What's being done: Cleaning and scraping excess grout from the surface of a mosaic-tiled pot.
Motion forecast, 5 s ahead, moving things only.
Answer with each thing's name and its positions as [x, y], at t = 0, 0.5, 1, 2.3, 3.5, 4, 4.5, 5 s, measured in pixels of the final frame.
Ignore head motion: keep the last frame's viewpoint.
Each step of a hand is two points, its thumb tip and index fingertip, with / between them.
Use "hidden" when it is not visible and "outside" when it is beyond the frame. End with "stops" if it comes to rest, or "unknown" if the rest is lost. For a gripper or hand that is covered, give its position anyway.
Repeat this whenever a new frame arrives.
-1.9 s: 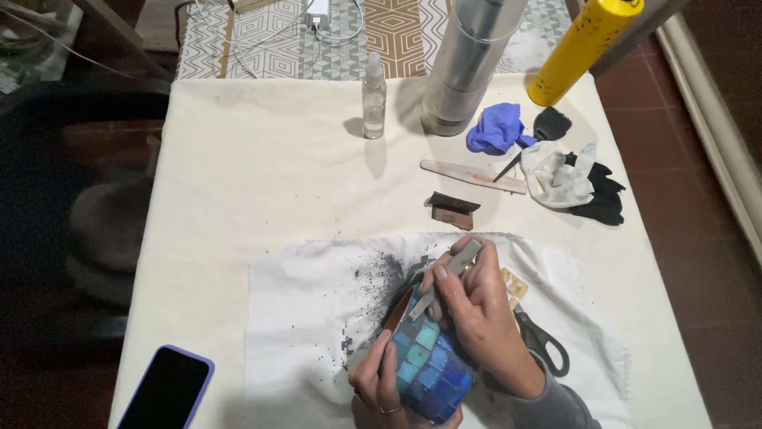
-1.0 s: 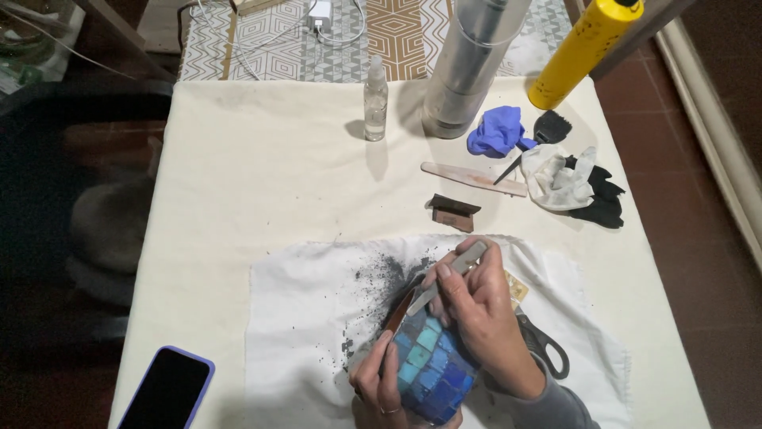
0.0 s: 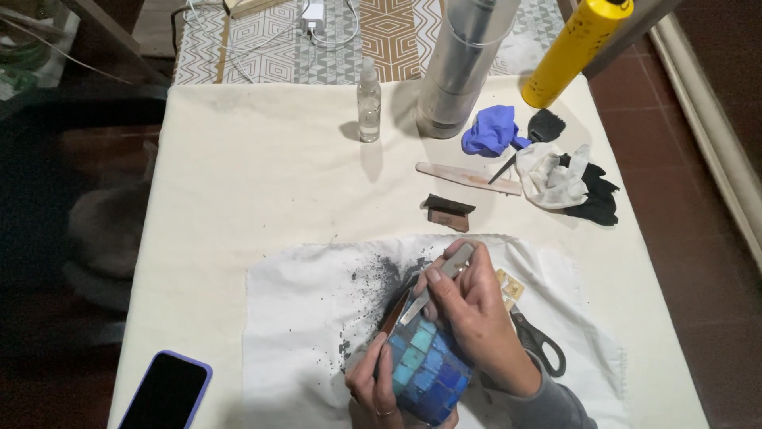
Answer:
flat metal scraping tool: [438, 282] [437, 285] [448, 275] [454, 273] [445, 279] [437, 286] stops
left hand: [387, 354]/[383, 336] [403, 366]/[389, 353] [384, 355]/[382, 336] [449, 387]/[385, 344] stops
right hand: [432, 272]/[441, 252] [427, 276]/[436, 258] [446, 262]/[450, 244] [453, 256]/[458, 245] [439, 266]/[445, 249] [430, 277]/[440, 255] [436, 273]/[448, 252] [431, 277]/[450, 261]

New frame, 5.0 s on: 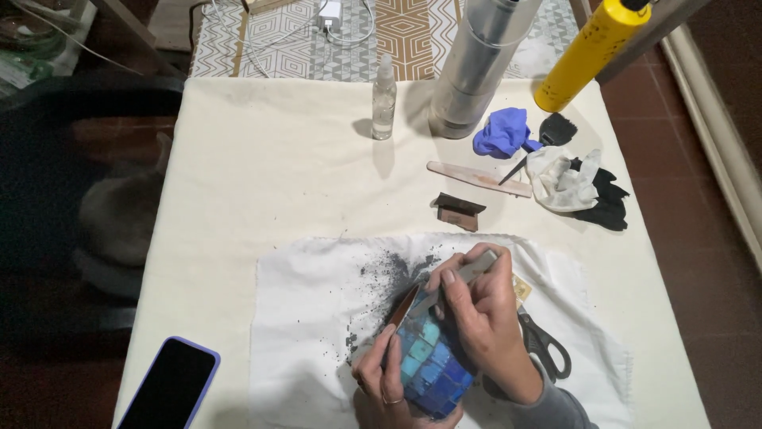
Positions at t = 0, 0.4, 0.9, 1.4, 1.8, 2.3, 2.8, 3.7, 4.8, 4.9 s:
left hand: [461, 386]/[397, 339] [457, 384]/[398, 339] [460, 381]/[397, 338] [458, 380]/[397, 337] [460, 386]/[396, 337] [455, 379]/[396, 338] [456, 382]/[398, 336] [451, 378]/[396, 336] [400, 352]/[389, 333] [453, 378]/[395, 336]
right hand: [445, 275]/[465, 260] [443, 284]/[463, 264] [450, 275]/[462, 258] [440, 279]/[454, 262] [443, 273]/[449, 252] [444, 266]/[450, 253] [452, 262]/[452, 252] [449, 260]/[449, 257] [463, 251]/[463, 246] [460, 253]/[462, 248]

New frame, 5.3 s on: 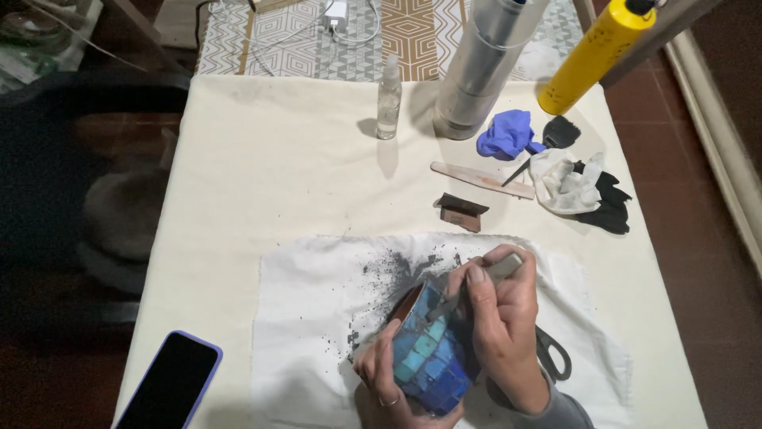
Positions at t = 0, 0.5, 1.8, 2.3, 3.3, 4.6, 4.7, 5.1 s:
blue mosaic-tiled pot: [429, 352] [416, 355] [412, 359] [411, 360] [416, 360] [422, 355] stops
flat metal scraping tool: [474, 286] [451, 290] [451, 295] [449, 294] [449, 300] [441, 314] [447, 307] [446, 306]
left hand: [461, 379]/[388, 338] [437, 359]/[380, 336] [440, 383]/[376, 341] [439, 374]/[375, 341] [452, 385]/[377, 344] [457, 401]/[382, 340] [458, 395]/[376, 341] [454, 386]/[377, 339]
right hand: [473, 271]/[483, 257] [452, 276]/[461, 261] [451, 276]/[454, 263] [448, 275]/[454, 261] [448, 285]/[453, 268] [435, 302]/[439, 285] [443, 294]/[446, 279] [440, 293]/[444, 276]

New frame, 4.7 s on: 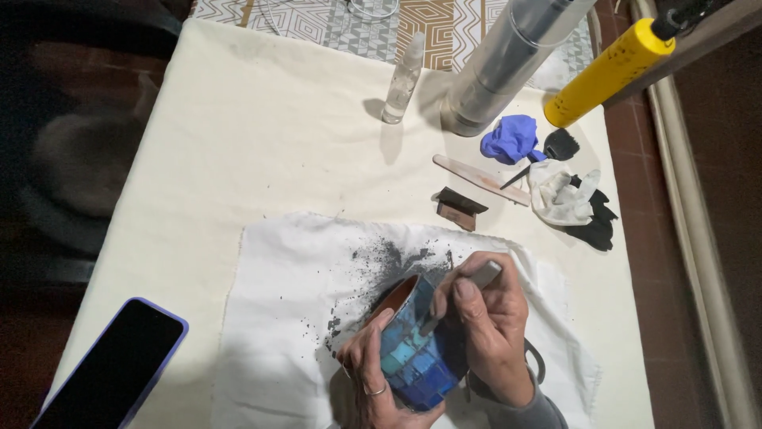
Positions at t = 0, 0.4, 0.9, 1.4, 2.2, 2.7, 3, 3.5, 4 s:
blue mosaic-tiled pot: [418, 344] [420, 343] [417, 347] [413, 347] [415, 346] [418, 343] [419, 345] [440, 330] [439, 314]
flat metal scraping tool: [461, 298] [459, 296] [449, 287] [447, 299] [452, 301] [463, 288] [462, 291] [494, 250] [534, 254]
left hand: [446, 387]/[376, 325] [445, 377]/[378, 324] [445, 386]/[377, 326] [446, 384]/[376, 327] [444, 384]/[378, 326] [445, 384]/[376, 324] [443, 384]/[378, 325] [414, 342]/[423, 309] [428, 286]/[435, 273]
right hand: [459, 284]/[462, 270] [455, 282]/[459, 266] [446, 281]/[462, 267] [431, 299]/[452, 282] [440, 297]/[459, 284] [462, 276]/[474, 263] [459, 278]/[467, 264] [506, 233]/[508, 229] [551, 236]/[554, 234]

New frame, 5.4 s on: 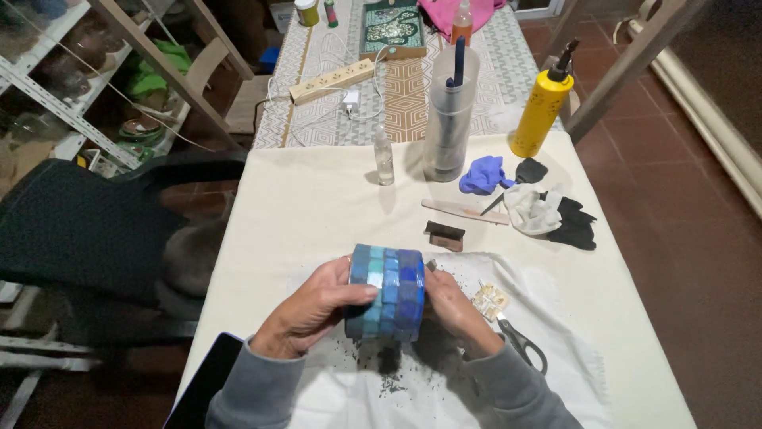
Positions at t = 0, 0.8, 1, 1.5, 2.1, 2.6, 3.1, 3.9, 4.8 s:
blue mosaic-tiled pot: [385, 293] [360, 264] [355, 271] [354, 275] [393, 302] [401, 307] [393, 312] stops
flat metal scraping tool: [433, 269] [409, 281] [413, 271] [412, 273] [467, 255] [468, 245] [452, 252] [450, 251] [454, 257]
left hand: [373, 295]/[390, 267] [360, 298]/[362, 262] [341, 288]/[346, 259] [359, 301]/[354, 273] [377, 301]/[380, 284] [428, 350]/[409, 329] [421, 348]/[400, 333] [418, 347]/[389, 323] [420, 346]/[385, 327]
right hand: [419, 263]/[417, 302] [403, 272]/[400, 312] [411, 264]/[402, 307] [403, 277]/[398, 313] [489, 230]/[462, 247] [463, 246]/[473, 231] [444, 252]/[473, 227] [436, 255]/[456, 235] [440, 259]/[461, 242]

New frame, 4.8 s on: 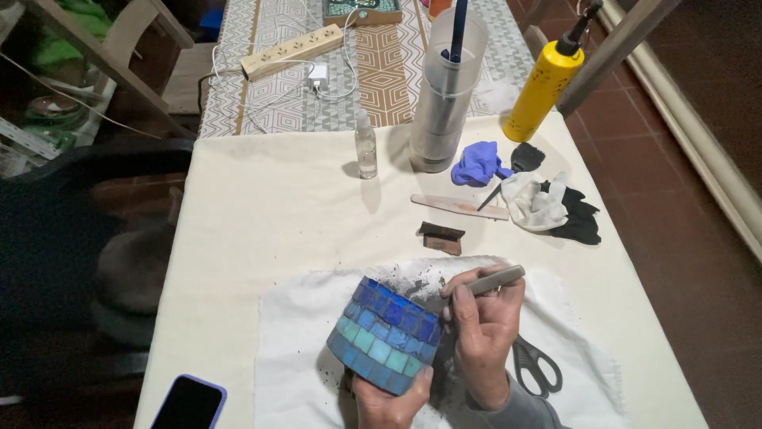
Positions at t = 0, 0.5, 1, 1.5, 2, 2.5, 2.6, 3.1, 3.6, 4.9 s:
flat metal scraping tool: [476, 287] [475, 290] [470, 284] [475, 287] [476, 308] [470, 291] [470, 284] [451, 280] stops
left hand: [426, 377]/[385, 358] [427, 377]/[387, 348] [421, 373]/[392, 346] [425, 377]/[394, 351] [421, 378]/[393, 345] [414, 375]/[378, 353] [414, 380]/[390, 351] [417, 379]/[393, 354] [414, 378]/[419, 373] [414, 375]/[394, 349]
right hand: [459, 290]/[483, 268] [461, 294]/[483, 273] [455, 288]/[474, 269] [466, 284]/[482, 266] [466, 304]/[490, 295] [467, 287]/[475, 270] [463, 285]/[469, 262] [440, 289]/[449, 250] [440, 294]/[450, 257] [441, 296]/[451, 265]

